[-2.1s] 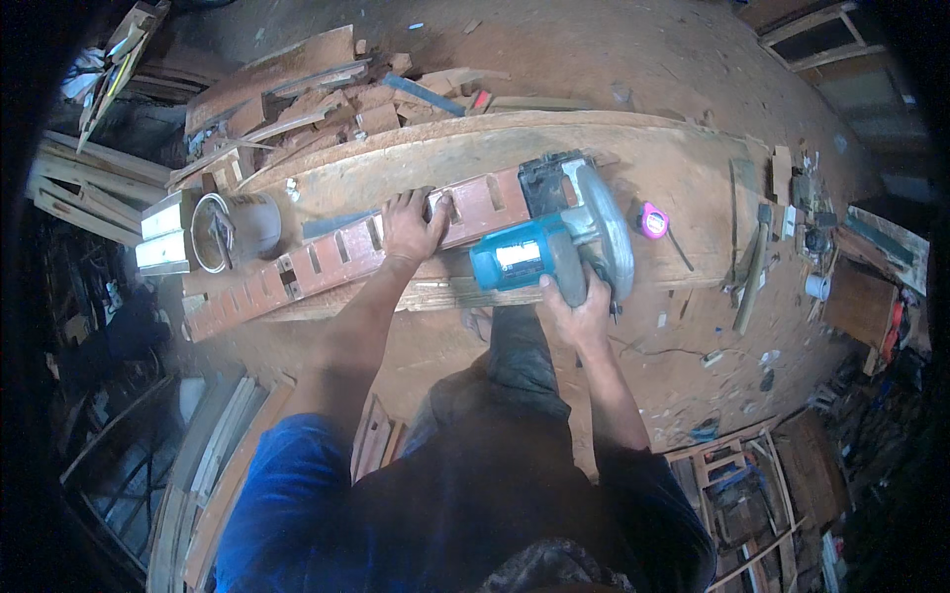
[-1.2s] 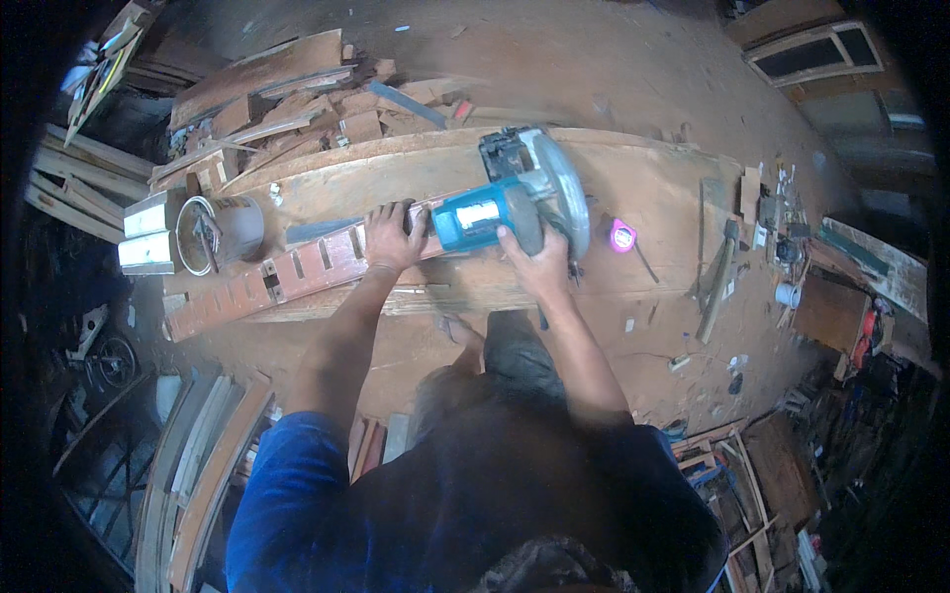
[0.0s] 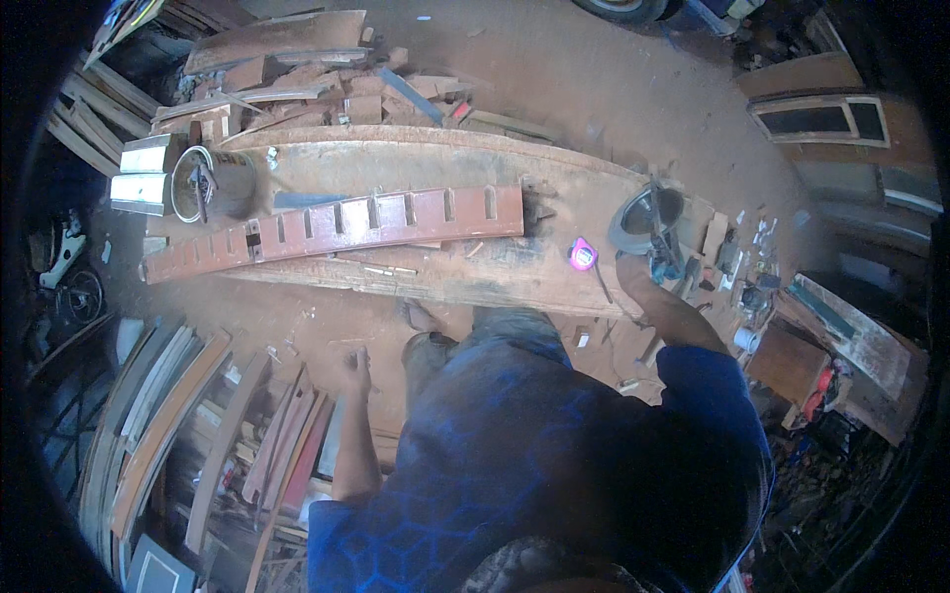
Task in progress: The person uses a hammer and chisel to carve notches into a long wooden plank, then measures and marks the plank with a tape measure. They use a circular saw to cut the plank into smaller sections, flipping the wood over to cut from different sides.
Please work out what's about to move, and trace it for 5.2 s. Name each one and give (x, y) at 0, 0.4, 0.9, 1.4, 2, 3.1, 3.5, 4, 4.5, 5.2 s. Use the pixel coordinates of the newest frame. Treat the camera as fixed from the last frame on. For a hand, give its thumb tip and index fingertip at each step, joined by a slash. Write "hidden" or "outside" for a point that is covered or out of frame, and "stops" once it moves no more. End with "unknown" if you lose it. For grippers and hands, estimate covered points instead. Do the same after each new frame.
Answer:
short wooden offcut block: (540, 209) (530, 205) (500, 345) (478, 544) (402, 368) hidden hidden hidden hidden hidden
pink and blue tape measure: (582, 255) (582, 255) (582, 255) (582, 255) (582, 255) (570, 249) (419, 275) (505, 246) (498, 219) (549, 204)
left hand: (363, 345)/(365, 354) (342, 328)/(344, 328) (350, 399)/(353, 401) (346, 424)/(349, 422) (347, 413)/(353, 418) (328, 339)/(330, 336) (408, 262)/(424, 268) (264, 238)/(275, 239) (282, 226)/(286, 224) (333, 365)/(338, 368)
right hand: (623, 268)/(625, 268) (537, 218)/(540, 201) (469, 427)/(471, 391) (450, 571)/(428, 578) (410, 443)/(403, 409) (561, 253)/(577, 231) (426, 273)/(422, 254) (494, 241)/(494, 237) (492, 214)/(495, 214) (539, 210)/(537, 197)

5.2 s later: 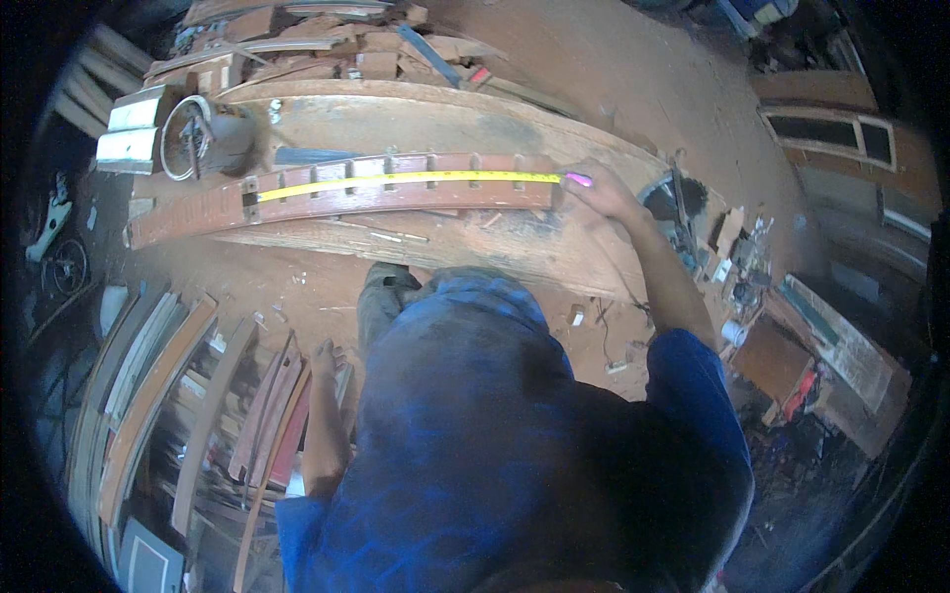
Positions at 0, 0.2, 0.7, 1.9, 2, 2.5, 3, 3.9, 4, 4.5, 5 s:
long notched plank, brown and white: (334, 190) (334, 190) (334, 190) (301, 199) (304, 200) (242, 215) (285, 242) (306, 218) (296, 208) (301, 189) (301, 189)
pink and blue tape measure: (577, 181) (577, 181) (551, 209) (570, 229) (570, 229) (570, 229) (570, 229) (570, 229) (570, 228) (567, 225) (565, 223)
left hand: (328, 337)/(334, 340) (330, 334)/(335, 337) (336, 317)/(342, 326) (244, 211)/(268, 190) (246, 211)/(273, 187) (179, 231)/(205, 196) (215, 289)/(245, 244) (293, 248)/(306, 218) (293, 237)/(312, 209) (324, 274)/(333, 272) (356, 244)/(351, 224)
right hand: (565, 186)/(563, 172) (564, 188)/(562, 173) (541, 216)/(534, 200) (541, 151)/(541, 165) (550, 166)/(544, 175) (500, 283)/(538, 240) (460, 335)/(449, 318) (486, 244)/(498, 218) (485, 222)/(496, 197) (541, 208)/(566, 183) (558, 228)/(578, 213)

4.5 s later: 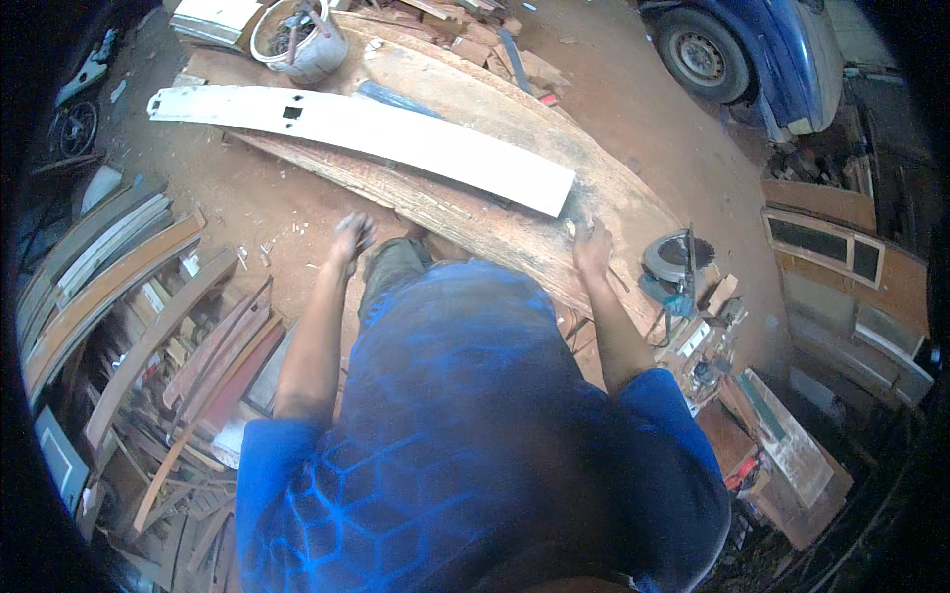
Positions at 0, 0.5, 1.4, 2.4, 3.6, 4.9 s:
pink and blue tape measure: (596, 250) (593, 248) (525, 243) (487, 196) (528, 177) (620, 218)
left hand: (359, 213)/(367, 216) (404, 197)/(405, 178) (418, 235)/(418, 229) (469, 183)/(470, 198) (312, 118)/(310, 120) (353, 294)/(357, 296)
right hand: (575, 230)/(602, 216) (581, 253)/(602, 246) (517, 253)/(531, 228) (473, 210)/(491, 183) (527, 191)/(529, 178) (601, 229)/(598, 215)

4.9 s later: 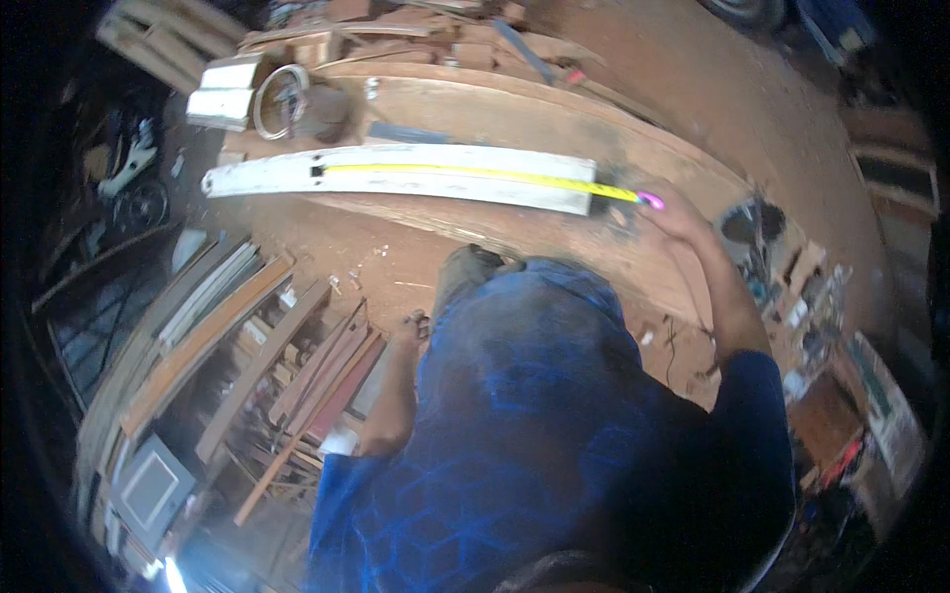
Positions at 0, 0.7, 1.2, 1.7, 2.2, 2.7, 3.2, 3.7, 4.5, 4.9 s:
long notched plank, brown and white: (401, 169) (401, 169) (401, 169) (389, 177) (394, 153) (458, 153) (578, 165) (583, 170) (557, 156) (590, 177)
pink and blue tape measure: (650, 200) (627, 211) (638, 271) (635, 261) (633, 251) stops
left hand: (421, 312)/(424, 313) (406, 291)/(411, 294) (350, 251)/(331, 244) (319, 190)/(315, 144) (294, 175)/(286, 144) (364, 198)/(356, 140) (522, 204)/(509, 142) (541, 211)/(524, 151) (466, 214)/(448, 161) (505, 225)/(484, 173)
right hand: (643, 213)/(639, 195) (617, 220)/(612, 195) (635, 275)/(647, 250) (641, 202)/(637, 200) (604, 116)/(623, 122) (731, 115)/(738, 133) (671, 187)/(688, 171) (643, 163)/(635, 170) (617, 149)/(618, 153) (665, 157)/(653, 157)

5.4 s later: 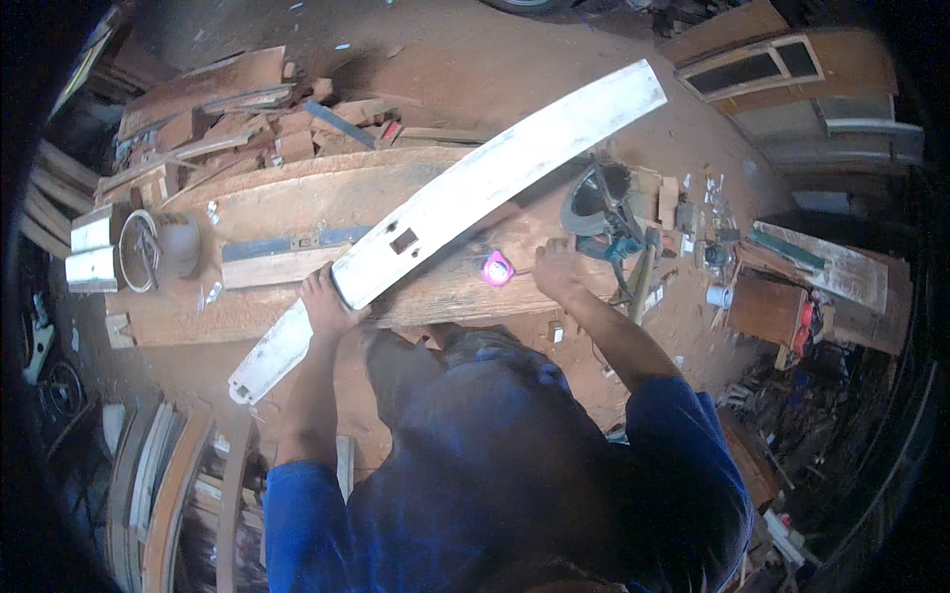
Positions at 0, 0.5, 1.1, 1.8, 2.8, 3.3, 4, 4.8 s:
blue circular saw: (601, 215) (602, 209) (598, 247) (443, 342) (436, 324) (430, 318) stops
long notched plank, brown and white: (430, 219) (419, 212) (419, 213) (420, 210) (416, 215) (418, 209) (411, 211) (417, 202)
right hand: (538, 263)/(546, 246) (567, 257)/(570, 249) (567, 272)/(576, 247) (452, 377)/(460, 347) (439, 365)/(450, 333) stops

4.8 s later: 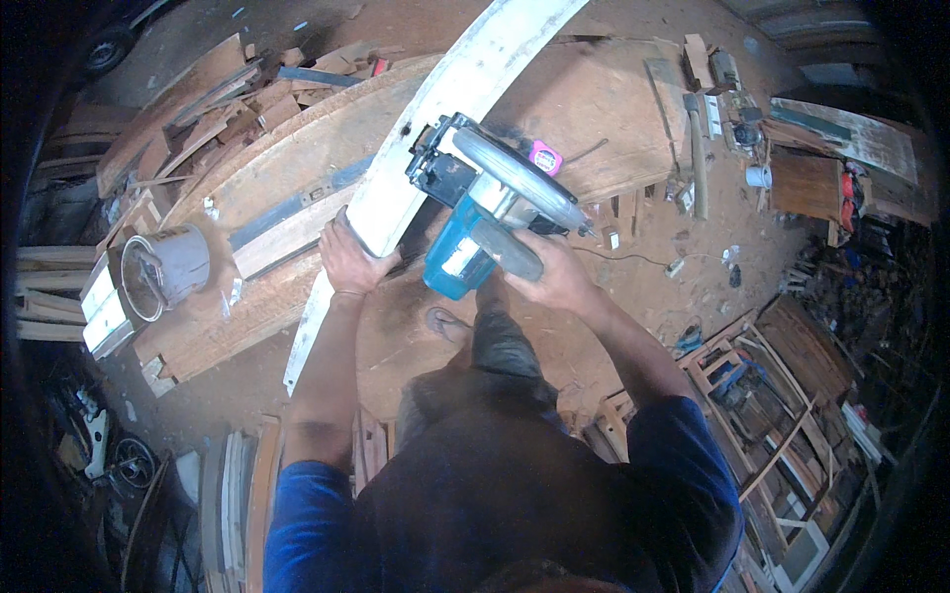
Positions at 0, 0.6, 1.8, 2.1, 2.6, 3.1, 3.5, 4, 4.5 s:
blue circular saw: (490, 200) (491, 200) (489, 198) (483, 196) (480, 194) (468, 185) (465, 180) (454, 175) (441, 169)
left hand: (392, 250)/(342, 209) (394, 250)/(345, 207) (395, 252)/(345, 210) (395, 252)/(345, 208) (396, 251)/(346, 210) (399, 249)/(345, 209) (416, 256)/(375, 205) (402, 248)/(349, 210) (404, 250)/(348, 211)
right hand: (507, 281)/(509, 235) (509, 278)/(512, 237) (512, 278)/(513, 234) (503, 275)/(503, 231) (494, 271)/(499, 233) (487, 261)/(492, 228) (483, 256)/(484, 217) (471, 253)/(473, 212) (463, 246)/(465, 203)

